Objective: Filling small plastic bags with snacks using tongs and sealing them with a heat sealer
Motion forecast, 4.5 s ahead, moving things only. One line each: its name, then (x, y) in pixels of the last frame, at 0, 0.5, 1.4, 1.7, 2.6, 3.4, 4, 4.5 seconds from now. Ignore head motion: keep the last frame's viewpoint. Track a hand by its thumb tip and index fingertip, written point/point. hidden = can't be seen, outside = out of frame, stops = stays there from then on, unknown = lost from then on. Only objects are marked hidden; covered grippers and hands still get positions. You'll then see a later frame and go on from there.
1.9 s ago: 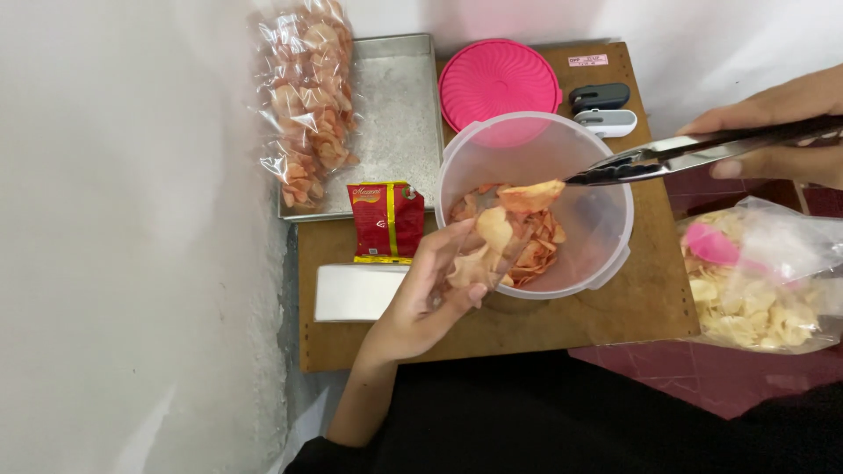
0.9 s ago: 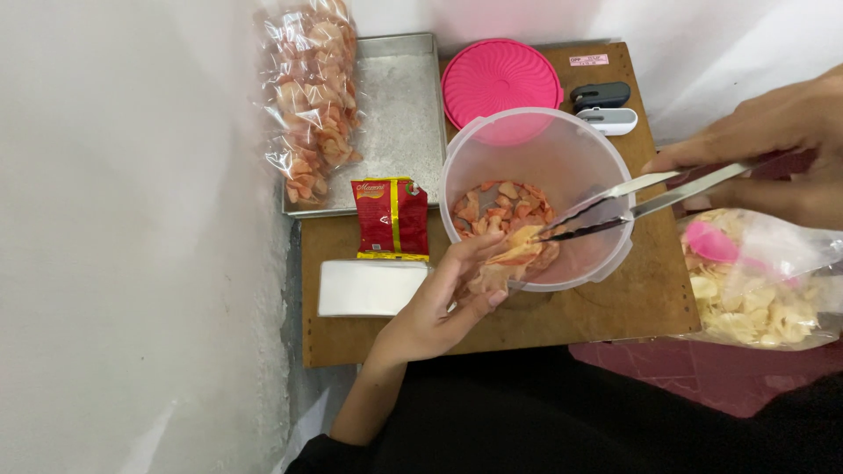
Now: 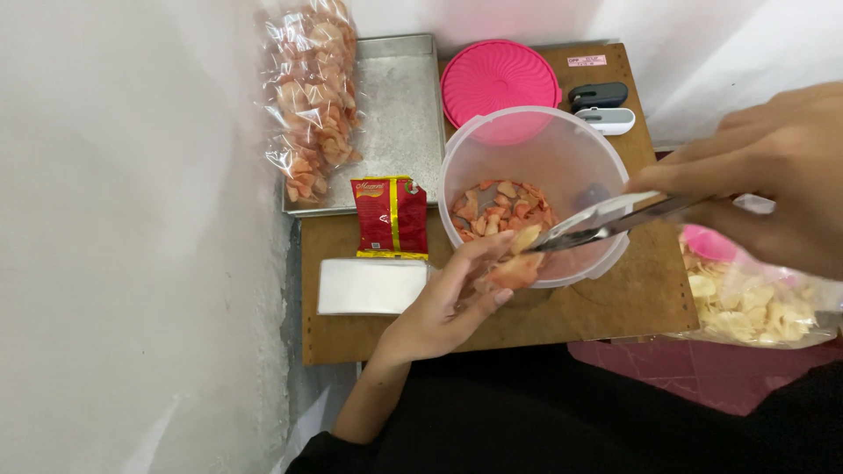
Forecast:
metal tongs: (632, 213) (627, 212) (597, 220) (593, 220) (628, 211) (611, 200) (590, 213) (612, 188)
small clear plastic bag of orange chips: (507, 271) (512, 278) (510, 287) (507, 285) (504, 286) (494, 275) (493, 273) (484, 262)
left hand: (504, 294)/(508, 238) (509, 297)/(516, 242) (512, 299)/(528, 250) (509, 302)/(521, 250) (502, 299)/(516, 248) (499, 292)/(506, 235) (507, 288)/(511, 232) (487, 280)/(492, 231)
right hand: (664, 208)/(617, 188) (663, 195)/(602, 187) (629, 203)/(576, 197) (631, 200)/(579, 192) (666, 208)/(610, 174) (668, 193)/(604, 179) (629, 208)/(580, 199) (662, 207)/(601, 155)

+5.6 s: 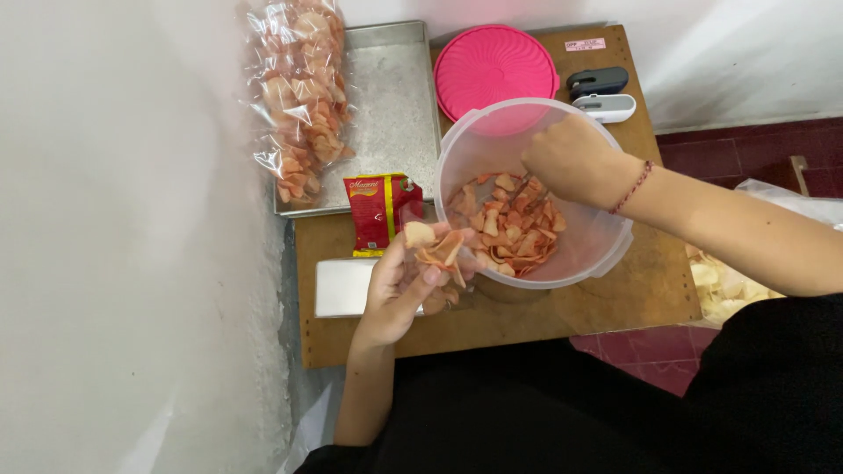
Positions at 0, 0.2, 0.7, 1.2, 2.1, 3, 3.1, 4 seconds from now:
metal tongs: (535, 191) (531, 189) (546, 175) (529, 174) (514, 170) hidden hidden (628, 109)
small clear plastic bag of orange chips: (441, 261) (445, 261) (450, 264) (450, 267) (444, 267) (444, 270) (444, 270) (462, 254)
left hand: (436, 268)/(446, 223) (441, 267)/(449, 220) (449, 273)/(458, 223) (449, 273)/(458, 223) (442, 274)/(453, 225) (441, 281)/(452, 231) (442, 281)/(453, 231) (459, 277)/(458, 229)
right hand: (553, 162)/(555, 173) (556, 163)/(556, 174) (590, 161)/(584, 168) (561, 163)/(555, 171) (537, 168)/(542, 163) (510, 152)/(523, 166) (513, 152)/(525, 165) (656, 133)/(625, 91)

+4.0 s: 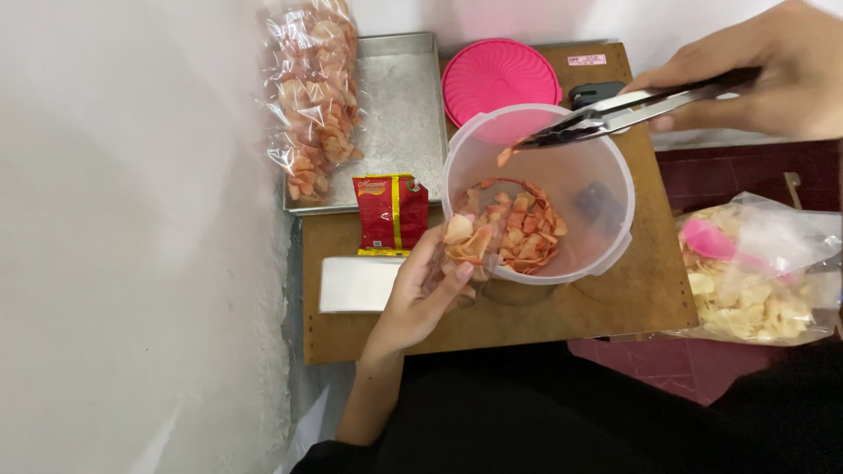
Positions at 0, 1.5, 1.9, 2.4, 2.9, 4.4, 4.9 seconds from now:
metal tongs: (632, 109) (599, 178) (596, 195) (551, 186) (524, 199) (523, 201) (540, 201)
small clear plastic bag of orange chips: (470, 245) (495, 264) (496, 268) (477, 263) (480, 255) (479, 258) (488, 261)
left hand: (468, 266)/(466, 222) (498, 285)/(501, 235) (498, 285)/(500, 236) (478, 276)/(478, 227) (478, 269)/(480, 222) stops
right hand: (659, 132)/(630, 93) (639, 184)/(578, 173) (639, 194)/(601, 189) (570, 206)/(582, 181) (555, 212)/(529, 181) (546, 223)/(521, 189) (547, 185)/(527, 166)

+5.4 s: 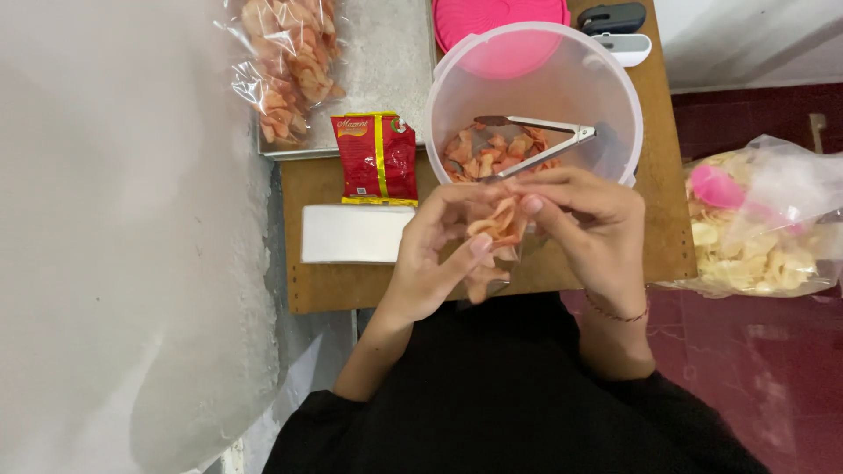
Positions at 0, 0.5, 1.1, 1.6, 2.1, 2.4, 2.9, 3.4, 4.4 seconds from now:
small clear plastic bag of orange chips: (494, 237) (488, 242) (486, 250) (474, 241) (489, 245) (483, 241) (483, 238) (473, 230) (480, 236)
dark blue handheld heat sealer: (613, 18) (613, 18) (613, 18) (613, 18) (613, 18) (613, 18) (613, 18) (613, 18) (736, 121)
left hand: (485, 234)/(489, 182) (476, 205)/(484, 211) (462, 208)/(479, 209) (465, 209)/(477, 204) (490, 225)/(484, 198) (490, 218)/(485, 202) (475, 212)/(485, 194) (454, 211)/(458, 194) (468, 212)/(461, 198)
right hand: (520, 197)/(515, 188) (522, 206)/(519, 206) (517, 215)/(522, 211) (498, 212)/(506, 214) (513, 209)/(522, 208) (501, 222)/(509, 212) (506, 212)/(514, 211) (687, 170)/(656, 160) (713, 132)/(760, 112)

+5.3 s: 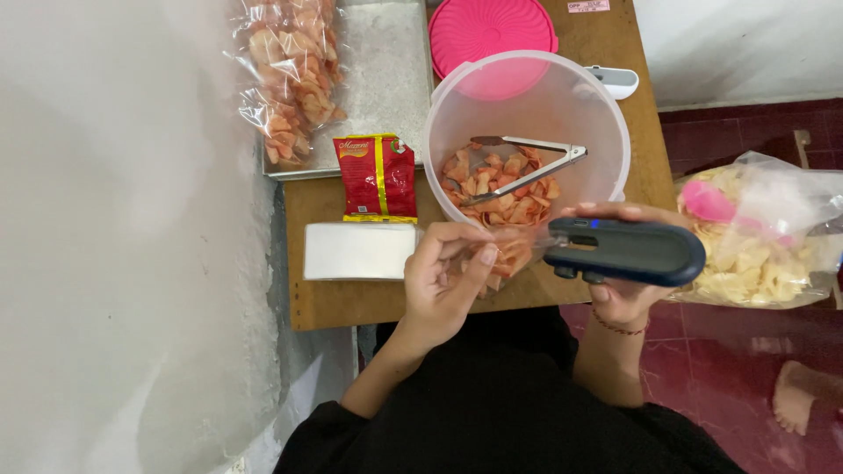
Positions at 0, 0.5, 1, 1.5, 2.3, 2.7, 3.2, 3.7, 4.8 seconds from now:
small clear plastic bag of orange chips: (503, 257) (513, 260) (512, 260) (518, 270) (519, 268) (518, 269) (518, 283) (523, 289) hidden
dark blue handheld heat sealer: (623, 252) (608, 248) (606, 254) (600, 272) (595, 260) (596, 262) (591, 283) (594, 302) (589, 311)
left hand: (490, 253)/(485, 239) (509, 267)/(505, 249) (511, 272)/(504, 245) (513, 283)/(514, 255) (514, 284)/(515, 270) (511, 288)/(511, 262) (501, 283)/(511, 270) (509, 293)/(517, 277) (512, 300)/(523, 285)
right hand: (597, 288)/(626, 214) (591, 290)/(655, 214) (571, 300)/(660, 212) (561, 312)/(641, 249) (556, 306)/(656, 247) (534, 300)/(651, 250) (654, 282)/(554, 260) (665, 323)/(564, 267) (670, 330)/(558, 279)

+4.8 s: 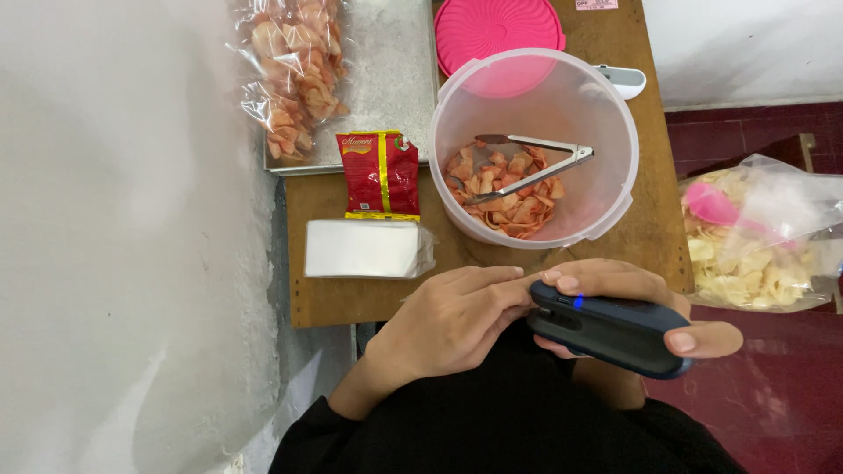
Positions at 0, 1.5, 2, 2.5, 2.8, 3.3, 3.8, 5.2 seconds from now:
dark blue handheld heat sealer: (610, 329) (608, 314) stops
left hand: (520, 308)/(532, 293) (522, 295)/(529, 283) (520, 295)/(526, 288) (517, 298)/(522, 293) (515, 299)/(521, 291) (516, 298)/(519, 293) (516, 301)/(521, 293) (511, 299)/(510, 291)
right hand: (683, 343)/(569, 288) (669, 320)/(562, 277) (670, 313)/(563, 277) (666, 304)/(566, 280) (677, 313)/(566, 274) (676, 304)/(564, 277) (677, 302)/(569, 274) (661, 305)/(565, 277)

